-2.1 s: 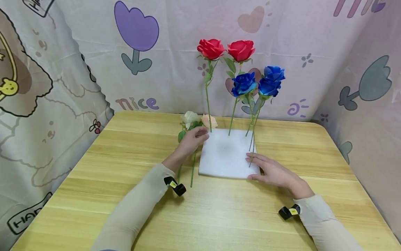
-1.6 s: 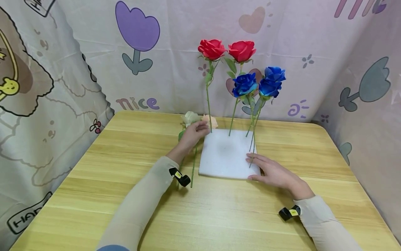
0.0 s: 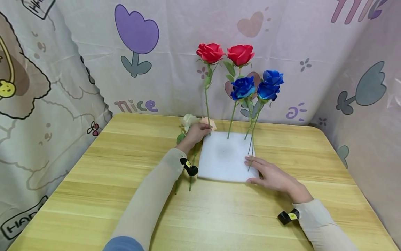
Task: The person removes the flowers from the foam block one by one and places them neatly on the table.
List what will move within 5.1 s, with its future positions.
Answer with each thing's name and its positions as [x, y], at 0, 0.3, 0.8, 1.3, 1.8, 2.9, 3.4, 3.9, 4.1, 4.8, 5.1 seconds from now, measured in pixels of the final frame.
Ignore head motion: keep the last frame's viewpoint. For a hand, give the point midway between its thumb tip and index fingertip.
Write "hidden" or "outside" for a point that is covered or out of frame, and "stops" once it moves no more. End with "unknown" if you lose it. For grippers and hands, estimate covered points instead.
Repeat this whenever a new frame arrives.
red rose with green stem: [207, 82] [208, 82] [208, 82] [205, 82] [204, 73] [204, 70] [199, 71] [195, 73] [192, 75] [183, 83] [180, 87]
left hand: [208, 129] [208, 129] [208, 128] [207, 128] [209, 125] [206, 122] [201, 124] [195, 126] [192, 127] [180, 135] [177, 139]

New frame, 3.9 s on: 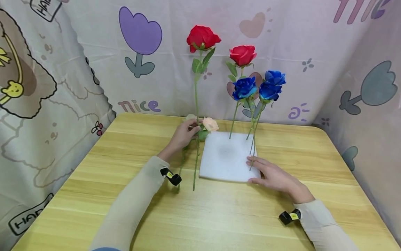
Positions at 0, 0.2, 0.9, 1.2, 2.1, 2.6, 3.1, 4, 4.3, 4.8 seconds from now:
red rose with green stem: [197, 74] [194, 76] [185, 83] [182, 88] [175, 106] [174, 119] [170, 129] [169, 137] [172, 139] [176, 141]
left hand: [197, 126] [194, 127] [182, 135] [179, 138] [170, 153] [167, 163] [162, 170] [159, 173] stops

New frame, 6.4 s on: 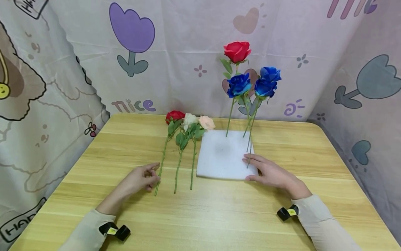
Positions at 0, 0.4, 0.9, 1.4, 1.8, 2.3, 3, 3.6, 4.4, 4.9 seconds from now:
left hand: [154, 172] [155, 168] [164, 162] [177, 152] [189, 141] [199, 133] [209, 128] [215, 124] [221, 123] [226, 127]

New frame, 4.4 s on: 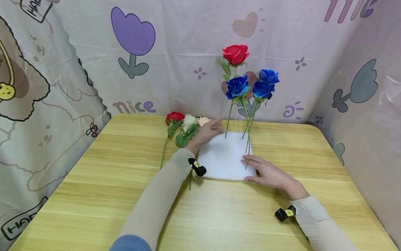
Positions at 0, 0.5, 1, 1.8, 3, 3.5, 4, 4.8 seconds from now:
red rose with leafy stem: [235, 76] [235, 76] [235, 76] [235, 75] [227, 81] [222, 82] [219, 80] [223, 74]
left hand: [220, 125] [225, 128] [227, 129] [226, 131] [224, 132] [223, 131] [223, 129] [222, 124]

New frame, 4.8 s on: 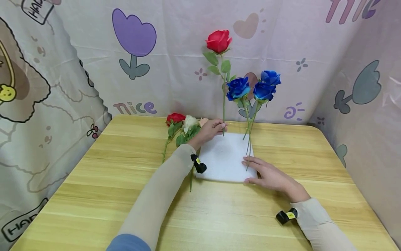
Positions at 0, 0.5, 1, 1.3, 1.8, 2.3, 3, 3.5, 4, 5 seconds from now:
red rose with leafy stem: [224, 75] [220, 72] [213, 73] [210, 77] [196, 84] [183, 90] [172, 108] [163, 121] [157, 130] [155, 140]
left hand: [222, 126] [215, 123] [206, 123] [200, 125] [187, 131] [174, 138] [160, 149] [150, 158] [143, 164] [139, 171]

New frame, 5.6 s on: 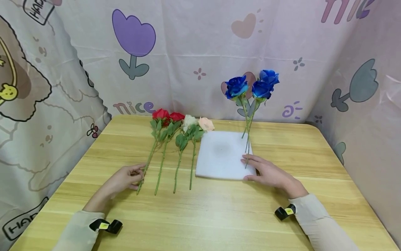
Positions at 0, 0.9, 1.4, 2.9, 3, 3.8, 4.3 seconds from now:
left hand: [139, 169] [140, 171] [140, 171] [147, 165] [151, 164] [180, 160] [199, 160]

